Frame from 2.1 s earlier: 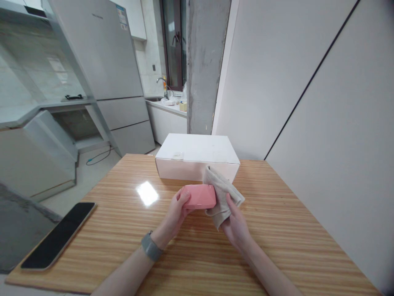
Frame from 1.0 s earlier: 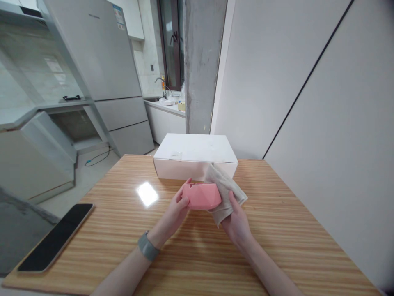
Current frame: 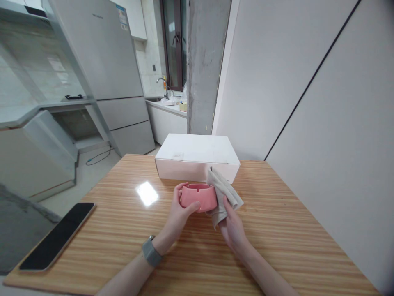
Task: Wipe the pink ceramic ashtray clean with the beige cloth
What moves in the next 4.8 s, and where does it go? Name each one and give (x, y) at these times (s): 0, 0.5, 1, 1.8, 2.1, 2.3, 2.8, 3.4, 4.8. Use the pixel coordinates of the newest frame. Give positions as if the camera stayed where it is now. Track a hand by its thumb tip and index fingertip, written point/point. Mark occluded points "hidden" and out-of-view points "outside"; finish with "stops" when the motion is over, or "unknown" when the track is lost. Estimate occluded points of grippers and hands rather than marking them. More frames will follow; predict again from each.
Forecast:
pink ceramic ashtray: (199, 197) (209, 199) (201, 200) (203, 198) (207, 203) (211, 209) (204, 206) (204, 209) (196, 195)
beige cloth: (223, 196) (231, 191) (225, 196) (225, 195) (230, 191) (231, 189) (227, 191) (224, 191) (218, 197)
left hand: (199, 201)/(187, 184) (199, 202)/(195, 183) (199, 204)/(192, 182) (199, 202)/(187, 179) (206, 213)/(195, 185) (208, 219)/(205, 192) (203, 206)/(209, 198) (197, 200)/(209, 200) (196, 200)/(191, 183)
right hand: (224, 193)/(217, 187) (232, 188)/(222, 184) (225, 192)/(217, 187) (225, 191)/(218, 186) (232, 189)/(222, 186) (232, 192)/(223, 187) (227, 196)/(221, 188) (227, 192)/(219, 187) (221, 194)/(211, 190)

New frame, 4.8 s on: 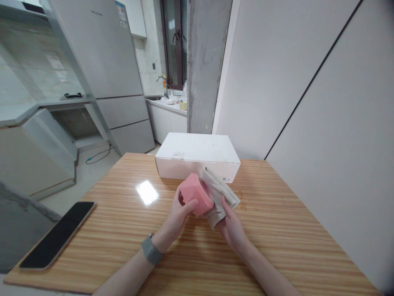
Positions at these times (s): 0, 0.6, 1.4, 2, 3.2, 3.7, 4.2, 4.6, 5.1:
left hand: (197, 199)/(191, 182) (205, 204)/(185, 180) (196, 198)/(194, 185) (206, 210)/(189, 180) (205, 207)/(189, 180) (200, 202)/(191, 180) (201, 203)/(192, 183) (206, 208)/(189, 183) (206, 211)/(191, 182)

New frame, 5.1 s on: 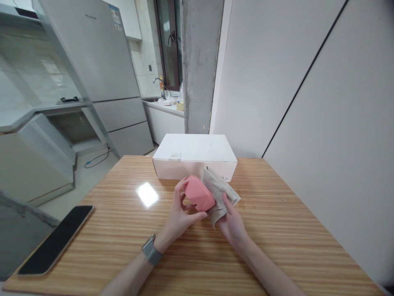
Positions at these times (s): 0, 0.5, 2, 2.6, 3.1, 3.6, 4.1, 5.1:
pink ceramic ashtray: (199, 193) (197, 195) (199, 200) (199, 202) (199, 202) (198, 203) (198, 202) (203, 199)
left hand: (204, 210)/(189, 182) (197, 199)/(188, 183) (185, 193)/(195, 189) (194, 200)/(195, 187) (196, 202)/(194, 189) (194, 201)/(195, 189) (192, 198)/(196, 188) (205, 211)/(190, 179)
right hand: (222, 191)/(213, 187) (222, 193)/(212, 188) (218, 195)/(213, 186) (216, 198)/(209, 188) (215, 201)/(208, 191) (214, 205)/(209, 196) (212, 210)/(208, 196) (220, 196)/(213, 189)

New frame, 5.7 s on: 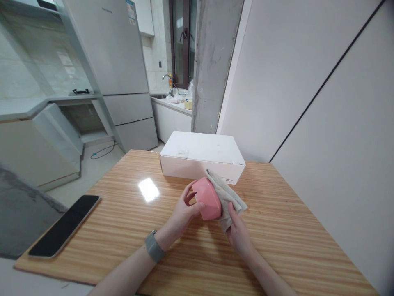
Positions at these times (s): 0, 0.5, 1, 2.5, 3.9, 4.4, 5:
pink ceramic ashtray: (207, 198) (208, 197) (206, 197) (196, 192) (206, 202) (230, 202) (250, 204)
beige cloth: (227, 197) (229, 197) (228, 198) (238, 206) (299, 292) stops
left hand: (205, 204)/(197, 180) (209, 206)/(198, 184) (211, 211)/(195, 180) (199, 192)/(187, 181) (215, 217)/(201, 183) (199, 195)/(199, 183) (196, 193)/(200, 189)
right hand: (228, 201)/(221, 194) (232, 198)/(222, 193) (231, 193)/(222, 190) (253, 198)/(240, 190) (212, 225)/(217, 186) (225, 218)/(235, 188) (245, 214)/(259, 193)

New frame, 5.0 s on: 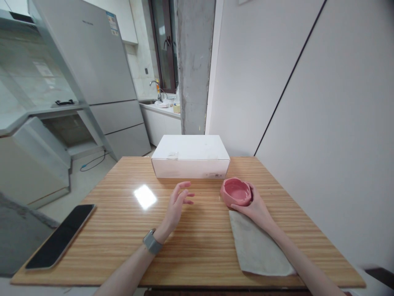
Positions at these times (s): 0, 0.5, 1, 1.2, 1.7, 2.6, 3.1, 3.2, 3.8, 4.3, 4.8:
left hand: (187, 189)/(190, 185) (187, 189)/(190, 186) (187, 188)/(190, 185) (186, 187)/(190, 184) (194, 210)/(194, 210) (195, 229)/(196, 239) stops
right hand: (232, 203)/(243, 183) (237, 201)/(252, 184) (240, 199)/(254, 182) (252, 185)/(257, 173) (194, 216)/(195, 222) (197, 232)/(198, 238) stops

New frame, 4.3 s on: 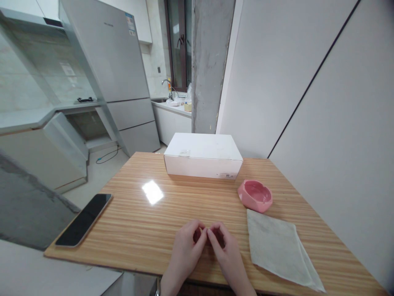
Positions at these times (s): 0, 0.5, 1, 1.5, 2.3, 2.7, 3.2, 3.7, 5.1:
pink ceramic ashtray: (255, 196) (255, 196) (255, 196) (255, 196) (255, 196) (255, 196) (255, 196) (254, 194) (146, 183)
left hand: (207, 229)/(208, 236) (206, 229)/(208, 236) (207, 230)/(208, 236) (207, 229)/(208, 236) (206, 229)/(208, 235) (216, 214)/(218, 217) (274, 215)/(249, 174) (265, 206)/(247, 178) (152, 185)/(135, 173)
right hand: (208, 229)/(207, 236) (208, 230)/(206, 236) (208, 229)/(207, 236) (208, 230)/(207, 236) (208, 230)/(206, 236) (217, 230)/(217, 248) (243, 239)/(237, 256) (242, 239)/(237, 257) (240, 239)/(234, 254)

